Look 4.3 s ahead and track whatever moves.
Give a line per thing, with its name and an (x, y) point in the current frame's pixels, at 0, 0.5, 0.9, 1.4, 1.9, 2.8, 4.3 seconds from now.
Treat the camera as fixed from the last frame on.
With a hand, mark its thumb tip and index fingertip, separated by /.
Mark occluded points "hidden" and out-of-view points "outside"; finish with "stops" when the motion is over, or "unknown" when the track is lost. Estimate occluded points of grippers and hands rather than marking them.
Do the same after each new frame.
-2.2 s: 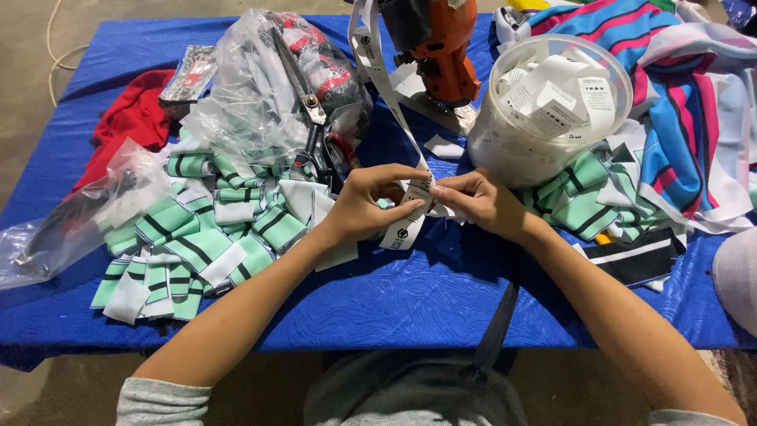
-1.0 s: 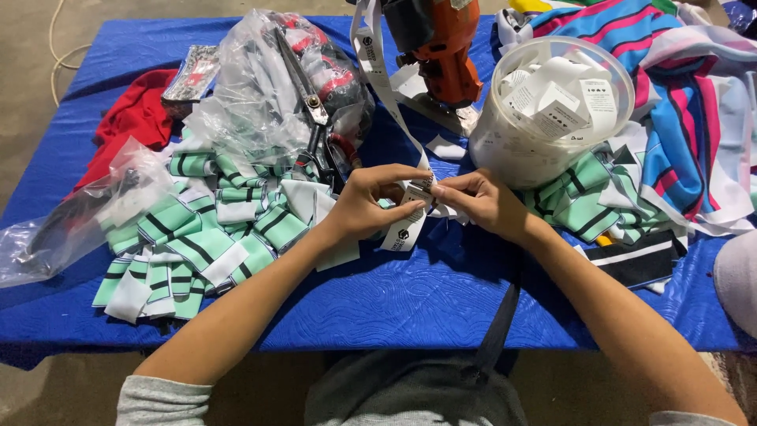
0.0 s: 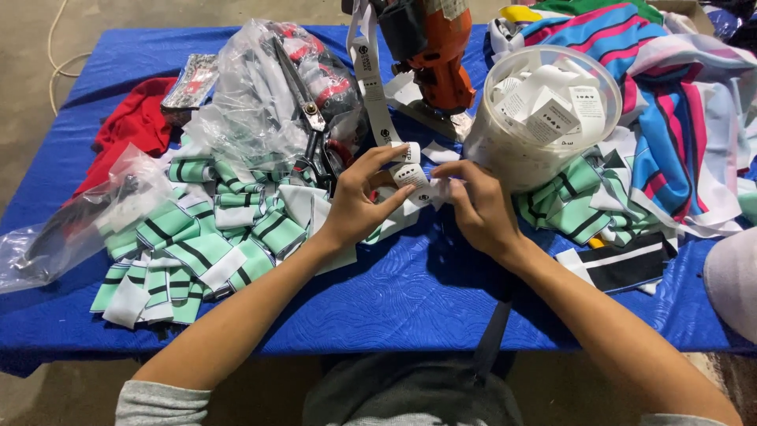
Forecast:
long white printed label ribbon: (374, 97) (375, 94) (374, 102) (376, 101) (375, 106) (383, 98) (388, 112)
thread snips wrapped in white cloth: (440, 191) (440, 191) (440, 191) (440, 191) (440, 191) (461, 174) (463, 197)
white printed care label: (410, 189) (444, 166) (557, 81) (526, 101) stops
left hand: (414, 189)/(408, 143) (399, 169)/(405, 154) (409, 186)/(417, 168) (409, 185)/(417, 160) (406, 180)/(406, 177) (414, 188)/(420, 183) (418, 195)/(421, 165)
right hand: (454, 178)/(433, 174) (453, 174)/(442, 171) (528, 147)/(553, 97) (530, 130)/(531, 134) (525, 141)/(540, 105) (465, 174)/(460, 193) (431, 202)/(434, 207)

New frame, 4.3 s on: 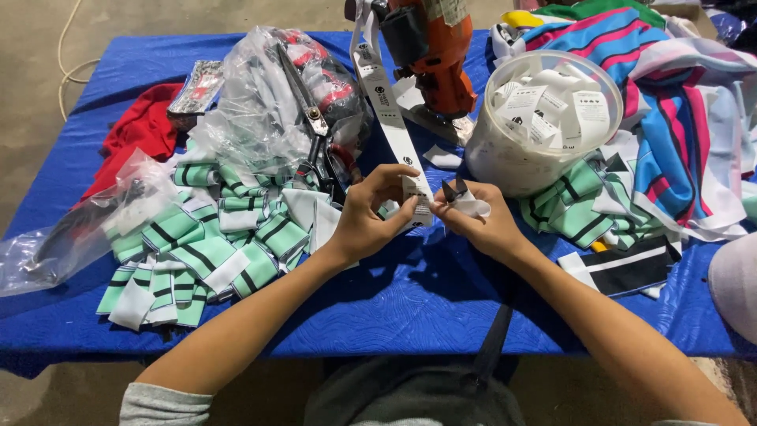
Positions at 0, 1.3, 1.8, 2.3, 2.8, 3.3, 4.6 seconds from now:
long white printed label ribbon: (389, 118) (387, 128) (392, 136) (383, 128) (383, 128) (381, 126) (385, 132)
thread snips wrapped in white cloth: (464, 201) (456, 214) (456, 222) (470, 197) (466, 198) (459, 212) (448, 235)
left hand: (419, 199)/(421, 170) (401, 179)/(403, 164) (408, 190)/(413, 179) (418, 195)/(415, 162) (417, 194)/(419, 174) (408, 185)/(405, 148) (410, 188)/(403, 148)
right hand: (431, 207)/(435, 211) (424, 224)/(433, 230) (424, 235)/(428, 231) (438, 200)/(440, 202) (432, 204)/(435, 205) (424, 217)/(433, 224) (413, 246)/(425, 251)

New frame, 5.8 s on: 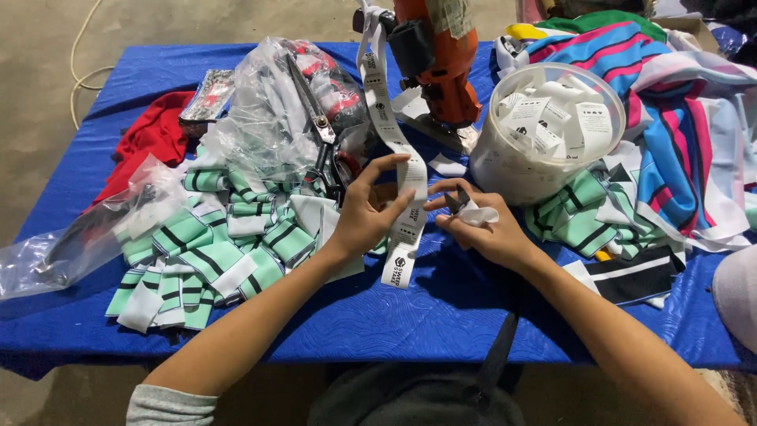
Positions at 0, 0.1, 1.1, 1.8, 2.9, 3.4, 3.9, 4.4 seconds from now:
long white printed label ribbon: (396, 144) (399, 144) (401, 146) (392, 144) (391, 145) (408, 144) (413, 145) (415, 147)
thread snips wrapped in white cloth: (472, 211) (469, 215) (469, 214) (468, 218) (471, 202) (454, 212) stops
left hand: (414, 198)/(409, 157) (419, 202)/(414, 160) (409, 190)/(408, 158) (406, 188)/(406, 160) (409, 189)/(405, 169) (416, 202)/(423, 172) (420, 210)/(428, 179) (424, 217)/(433, 183)
right hand: (435, 218)/(430, 215) (432, 219)/(427, 217) (435, 226)/(426, 227) (436, 230)/(424, 225) (437, 207)/(435, 199) (445, 198)/(436, 213) (436, 204)/(429, 222) (441, 206)/(433, 222)

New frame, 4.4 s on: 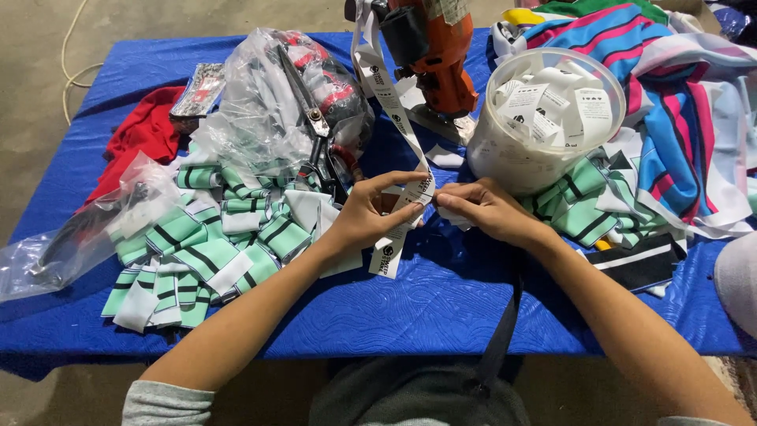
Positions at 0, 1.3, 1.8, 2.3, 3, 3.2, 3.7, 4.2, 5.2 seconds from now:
long white printed label ribbon: (410, 137) (412, 137) (412, 137) (411, 137) (410, 137) (410, 138) (407, 137) (387, 136) (404, 137)
left hand: (421, 209)/(429, 175) (424, 211)/(431, 174) (422, 211)/(431, 175) (421, 210)/(431, 175) (423, 210)/(431, 173) (423, 210)/(432, 174) (418, 202)/(427, 172) (412, 196)/(409, 163) (418, 204)/(423, 170)
right hand: (438, 197)/(431, 214) (428, 198)/(423, 215) (434, 199)/(424, 211) (434, 198)/(424, 209) (431, 198)/(427, 213) (431, 197)/(428, 213) (432, 194)/(425, 207) (430, 190)/(417, 198) (431, 195)/(416, 198)

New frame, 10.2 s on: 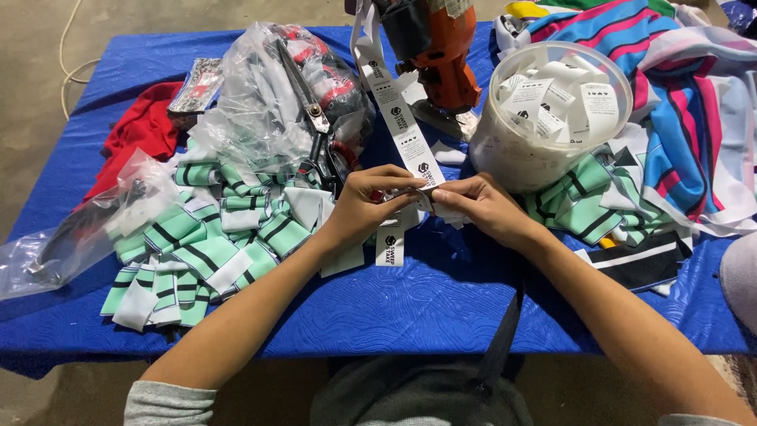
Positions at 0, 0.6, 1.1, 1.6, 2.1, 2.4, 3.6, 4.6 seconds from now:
long white printed label ribbon: (406, 133) (380, 107) (380, 107) (379, 107) (379, 107) (379, 107) (379, 109) (390, 111)
white printed care label: hidden (393, 223) (392, 220) (427, 189) (417, 207) (441, 174) (453, 149) (542, 93)
left hand: (423, 198)/(428, 182) (409, 182)/(411, 162) (410, 176)/(408, 157) (422, 199)/(417, 144) (417, 194)/(407, 148) (428, 199)/(410, 151) (430, 203)/(425, 194) (421, 201)/(422, 195)
right hand: (423, 196)/(410, 201) (443, 175)/(427, 172) (431, 200)/(442, 187) (471, 171)/(464, 141) (426, 210)/(429, 195) (448, 180)/(448, 178) (473, 139)/(489, 142) (526, 110)/(534, 87)

